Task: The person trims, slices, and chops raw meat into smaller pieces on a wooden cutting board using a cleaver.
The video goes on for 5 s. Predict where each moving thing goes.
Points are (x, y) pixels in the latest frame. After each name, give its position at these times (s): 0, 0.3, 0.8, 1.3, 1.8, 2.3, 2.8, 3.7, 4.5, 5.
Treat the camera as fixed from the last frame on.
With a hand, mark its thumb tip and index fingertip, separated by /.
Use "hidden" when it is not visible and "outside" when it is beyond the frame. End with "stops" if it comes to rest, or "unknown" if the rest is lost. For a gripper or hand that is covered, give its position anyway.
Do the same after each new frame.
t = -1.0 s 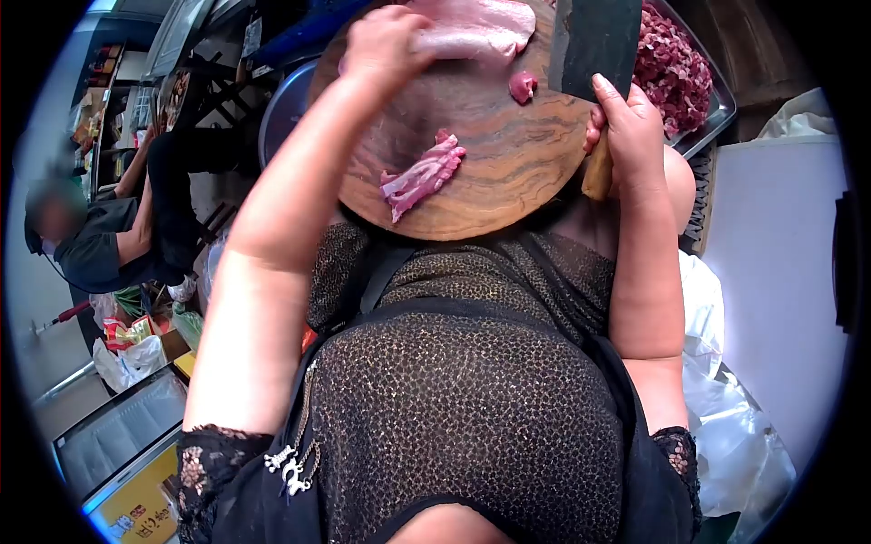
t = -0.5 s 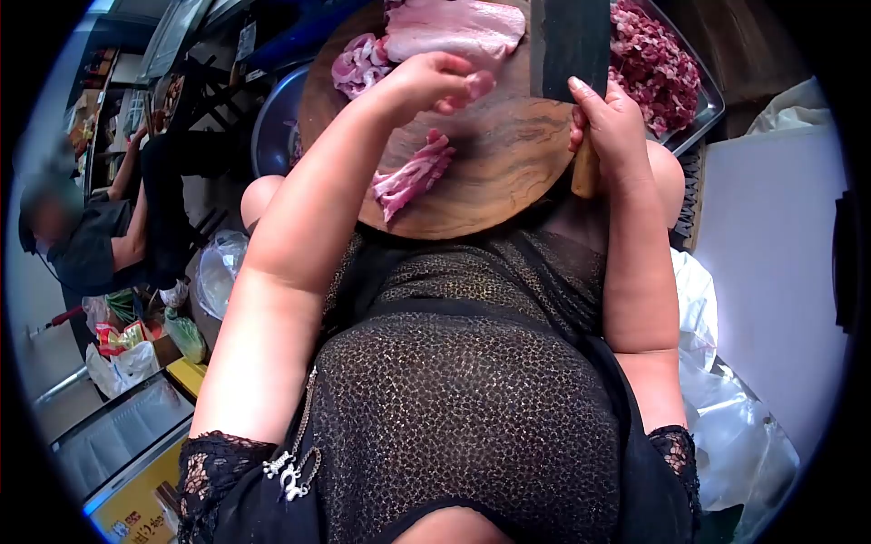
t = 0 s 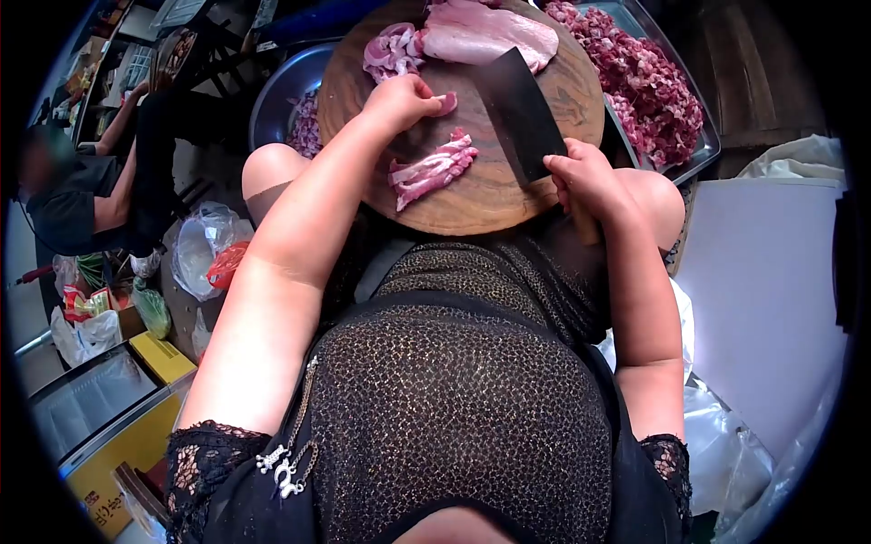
cleaver with wooden handle: (528, 129) (500, 124) (478, 114) (516, 121) (471, 114) (520, 119) (472, 120) (502, 155) (472, 168) (456, 112)
left hand: (446, 109)/(426, 101) (431, 106)/(435, 104) (446, 119)/(456, 108) (436, 112)/(446, 100) (436, 110)/(445, 102) (444, 117)/(445, 108) (429, 117)/(432, 112) (425, 170)/(425, 155) (451, 171)/(460, 154) (410, 164)/(407, 142)
right hand: (546, 158)/(551, 165) (536, 164)/(541, 159) (520, 154)/(531, 158) (544, 162)/(559, 168) (508, 151)/(524, 154) (544, 156)/(561, 162) (515, 156)/(529, 159) (533, 197)/(544, 204) (515, 208)/(523, 213) (491, 157)/(508, 156)

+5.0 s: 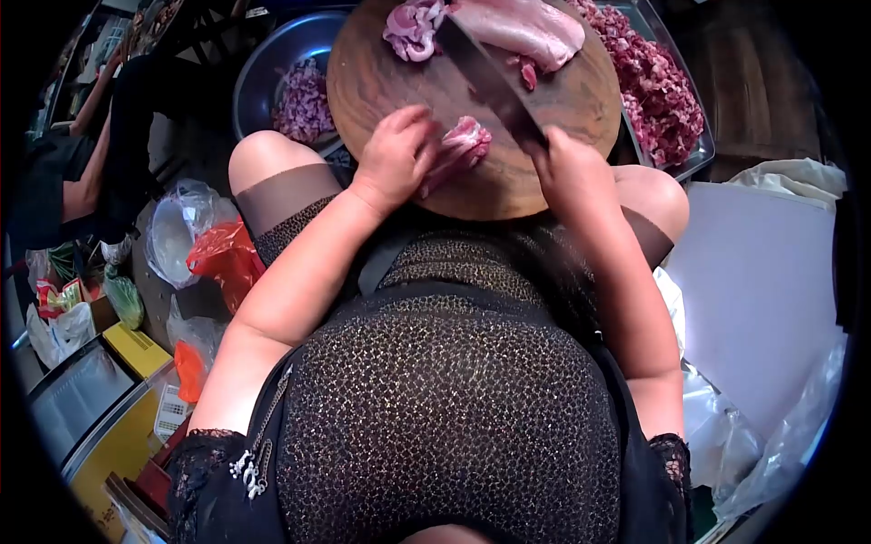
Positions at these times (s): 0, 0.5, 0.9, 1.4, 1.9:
cleaver with wooden handle: (498, 95) (446, 123) (463, 103) (424, 125) (483, 176)
left hand: (437, 143)/(435, 120) (468, 166)/(474, 148) (440, 163)/(437, 140) (455, 175)/(461, 154) (442, 180)/(453, 162)
right hand: (532, 146)/(546, 146) (497, 159)/(498, 161) (506, 152)/(522, 150) (472, 157)/(481, 155) (526, 224)/(543, 225)

